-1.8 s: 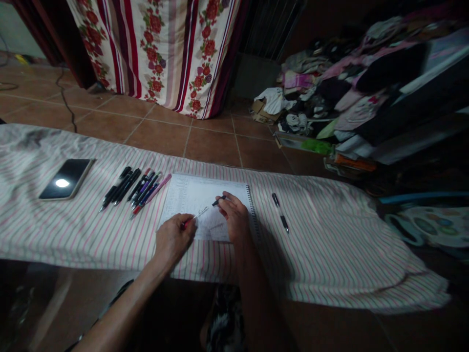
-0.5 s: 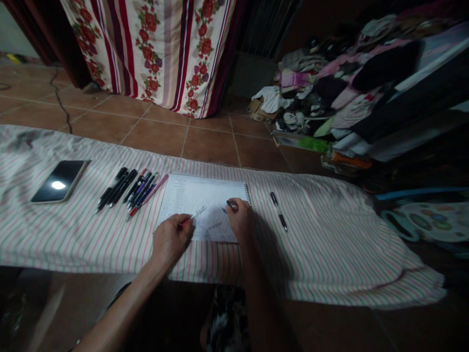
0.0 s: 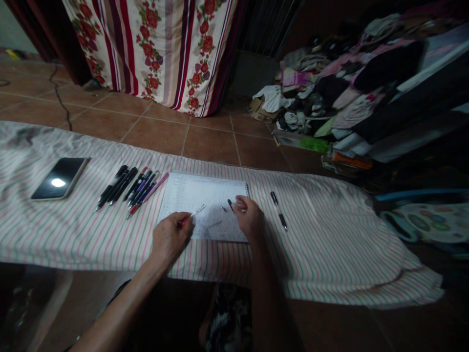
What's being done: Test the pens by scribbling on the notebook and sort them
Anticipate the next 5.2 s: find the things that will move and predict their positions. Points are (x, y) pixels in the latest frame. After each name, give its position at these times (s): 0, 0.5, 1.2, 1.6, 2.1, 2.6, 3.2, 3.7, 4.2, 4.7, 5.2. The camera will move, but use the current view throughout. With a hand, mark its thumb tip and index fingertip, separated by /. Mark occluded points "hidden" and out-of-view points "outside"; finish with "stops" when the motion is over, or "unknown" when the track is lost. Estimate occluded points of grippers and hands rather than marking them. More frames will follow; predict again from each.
pink pen barrel: (183, 221) (182, 221) (180, 224) (176, 224) (171, 219) (172, 218) (174, 220) (176, 219) (176, 216) (171, 212) (165, 209)
left hand: (189, 219)/(191, 218) (190, 218)/(191, 218) (188, 221)/(189, 219) (182, 223)/(183, 219) (175, 217)/(178, 215) (177, 219)/(178, 216) (179, 219)/(181, 218) (180, 219)/(181, 217) (180, 218)/(180, 216) (174, 214)/(174, 210) (171, 211)/(170, 207)
right hand: (234, 204)/(236, 197) (203, 209)/(203, 207) (209, 201)/(209, 204) (217, 197)/(217, 200) (205, 207)/(206, 208) (205, 214)/(204, 212) (205, 219)/(206, 209) (215, 217)/(207, 211) (213, 211)/(211, 206) (231, 206)/(228, 204) (236, 208)/(235, 205)

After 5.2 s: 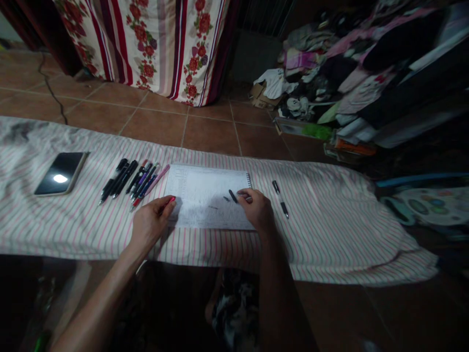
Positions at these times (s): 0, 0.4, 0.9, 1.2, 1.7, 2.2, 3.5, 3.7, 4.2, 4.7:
pink pen barrel: (169, 201) (173, 203) (163, 202) (161, 202) (168, 200) (178, 200) (184, 205) (184, 205) (187, 206) (189, 205)
thin white ink refill: hidden hidden hidden hidden (206, 202) (211, 188) (218, 191) (217, 192) (210, 195) (203, 197)
left hand: (175, 203)/(174, 199) (178, 206)/(179, 201) (172, 204)/(174, 198) (168, 203)/(170, 196) (175, 202)/(177, 197) (184, 203)/(185, 197) (186, 208)/(186, 205) (186, 207)/(187, 206) (188, 209)/(191, 207) (190, 209)/(194, 205)
right hand: (240, 198)/(238, 195) (214, 205)/(214, 203) (212, 207)/(211, 206) (212, 207)/(211, 207) (209, 204)/(208, 203) (215, 191)/(211, 186) (231, 184)/(226, 182) (229, 184)/(224, 184) (220, 185)/(214, 186) (210, 190)/(204, 189)

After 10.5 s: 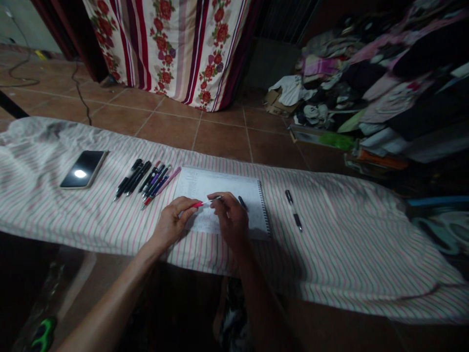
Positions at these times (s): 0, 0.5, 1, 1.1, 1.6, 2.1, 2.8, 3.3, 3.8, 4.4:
right hand: (217, 201)/(208, 199) (225, 198)/(217, 199) (214, 203)/(206, 206) (214, 202)/(206, 205) (214, 202)/(206, 204) (213, 202)/(205, 203) (210, 204)/(203, 206) (209, 203)/(203, 203) (206, 206)/(204, 195) (251, 200)/(247, 198)

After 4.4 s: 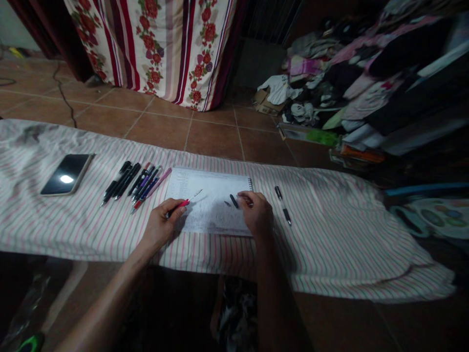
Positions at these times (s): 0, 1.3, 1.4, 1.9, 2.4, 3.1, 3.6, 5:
pink pen barrel: (181, 204) (188, 208) stops
black pen grip section: (234, 200) (237, 200) (241, 194) (234, 191) (227, 190) (223, 191) (223, 191) (218, 193)
thin white ink refill: (196, 195) (203, 199) (203, 199) (208, 204) stops
left hand: (186, 208)/(188, 205) (192, 211)/(194, 208) (192, 212)/(194, 209) (195, 214)/(198, 212) (195, 214)/(198, 212) (195, 214)/(198, 212) (194, 214)/(197, 212) (194, 213)/(200, 207)
right hand: (241, 198)/(238, 196) (236, 202)/(234, 196) (239, 198)/(236, 193) (233, 190)/(232, 188) (226, 191)/(225, 189) (223, 192)/(222, 189) (222, 192)/(222, 188) (217, 195)/(217, 190)

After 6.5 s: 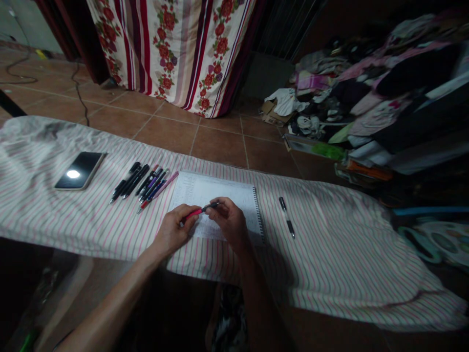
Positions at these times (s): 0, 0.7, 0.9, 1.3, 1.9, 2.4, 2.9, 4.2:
pink pen barrel: (193, 214) (202, 217) (206, 219) (206, 215) (204, 212) (211, 215) stops
black pen grip section: (210, 206) (216, 213) (220, 212) (216, 204) (213, 203) (221, 204) stops
left hand: (198, 216)/(202, 212) (204, 219)/(210, 216) (210, 222)/(213, 220) (211, 219)/(212, 214) (209, 216)/(210, 213) (216, 219)/(217, 217) stops
right hand: (207, 209)/(211, 204) (213, 204)/(223, 219) (215, 202)/(224, 220) (219, 206)/(216, 195) (218, 204)/(215, 195) (218, 205)/(219, 203) (220, 205)/(215, 198) (220, 207)/(216, 199)

